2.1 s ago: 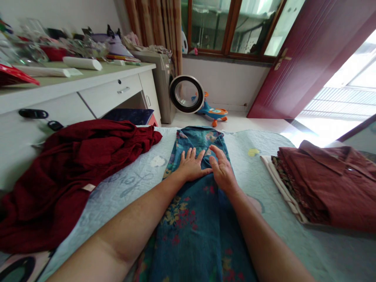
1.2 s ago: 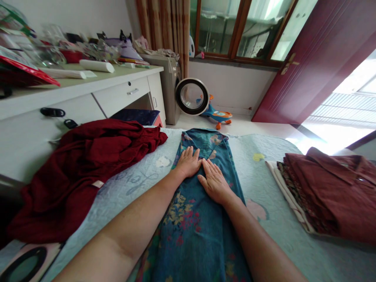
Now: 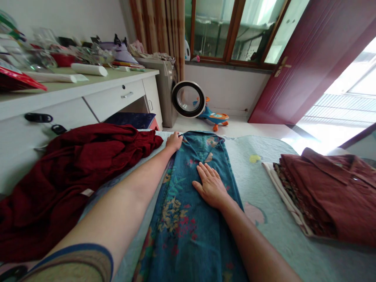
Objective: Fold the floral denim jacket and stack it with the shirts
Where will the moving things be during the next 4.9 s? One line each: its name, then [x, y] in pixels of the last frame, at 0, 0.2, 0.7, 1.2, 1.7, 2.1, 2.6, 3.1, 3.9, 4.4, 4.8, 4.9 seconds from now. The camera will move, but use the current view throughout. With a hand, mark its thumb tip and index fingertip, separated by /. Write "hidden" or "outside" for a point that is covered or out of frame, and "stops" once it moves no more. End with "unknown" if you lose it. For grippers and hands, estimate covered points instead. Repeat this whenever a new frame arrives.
blue floral denim jacket: [196, 208] [195, 208] [192, 207] [192, 206] [192, 206] [193, 209] [197, 211] [196, 218] [200, 233] [199, 254] [198, 264] [197, 267]

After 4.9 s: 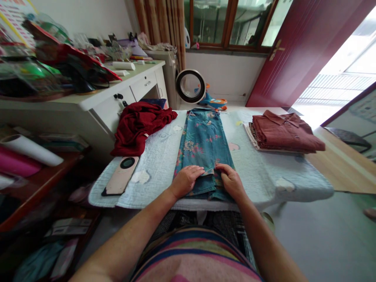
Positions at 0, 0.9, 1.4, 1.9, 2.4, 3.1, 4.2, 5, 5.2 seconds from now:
left hand: [194, 179]/[206, 172] [195, 180]/[200, 179] [201, 182]/[209, 176] [207, 174]/[202, 177] [209, 169]/[206, 171] [209, 170]/[205, 155] stops
right hand: [223, 174]/[214, 168] [215, 173]/[211, 172] [199, 163]/[198, 154] [197, 152]/[200, 144] [197, 143]/[202, 135] [200, 136]/[204, 129] [201, 150]/[203, 142] [201, 160]/[201, 150] [203, 155]/[201, 147]

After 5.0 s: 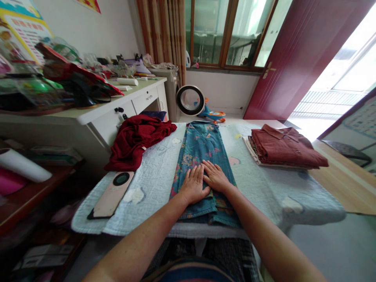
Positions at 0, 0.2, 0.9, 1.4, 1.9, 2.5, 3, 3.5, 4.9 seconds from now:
right hand: [201, 176]/[200, 165] [203, 171]/[201, 161] [199, 156]/[202, 148] [200, 151]/[204, 143] [202, 149]/[207, 142] [204, 157]/[209, 149] [206, 169]/[209, 160] [206, 169]/[205, 167] [181, 166]/[181, 156]

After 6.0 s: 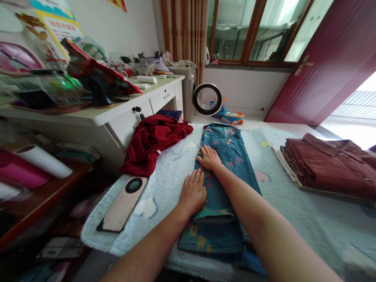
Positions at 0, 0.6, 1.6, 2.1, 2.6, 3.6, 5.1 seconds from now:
left hand: [203, 187]/[204, 174] [204, 188]/[205, 174] [204, 188]/[205, 174] [204, 187]/[205, 174] [200, 182]/[203, 181] [193, 178]/[199, 175] [204, 190]/[205, 180]
right hand: [196, 157]/[201, 148] [196, 149]/[202, 142] [197, 145]/[200, 142] [196, 151]/[199, 146] [195, 159]/[199, 151] [194, 183]/[198, 168] [212, 214]/[214, 192]

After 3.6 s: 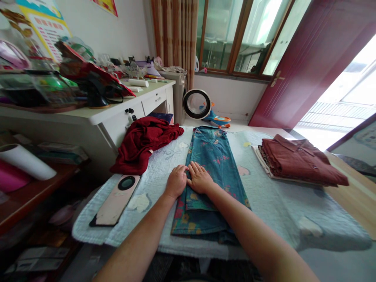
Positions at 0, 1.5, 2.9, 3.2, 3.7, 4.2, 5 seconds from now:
left hand: [184, 174]/[189, 171] [194, 184]/[195, 175] [210, 202]/[215, 189] stops
right hand: [184, 178]/[188, 166] [201, 203]/[203, 186] [208, 166]/[212, 157] [213, 161]/[218, 154] [218, 165]/[223, 158] [219, 178]/[225, 168] [222, 200]/[226, 184]

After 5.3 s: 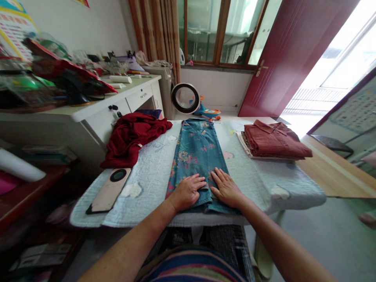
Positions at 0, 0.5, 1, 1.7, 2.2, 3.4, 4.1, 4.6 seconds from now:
left hand: [196, 193]/[208, 185] [199, 192]/[208, 185] [198, 192]/[208, 185] [198, 192]/[208, 185] [199, 192]/[208, 187] [193, 138]/[196, 135] [194, 132]/[192, 128] [188, 126]/[187, 123]
right hand: [211, 188]/[212, 173] [201, 175]/[200, 164] [200, 165]/[203, 156] [197, 163]/[196, 153] [194, 152]/[197, 144] [196, 141]/[197, 137] stops

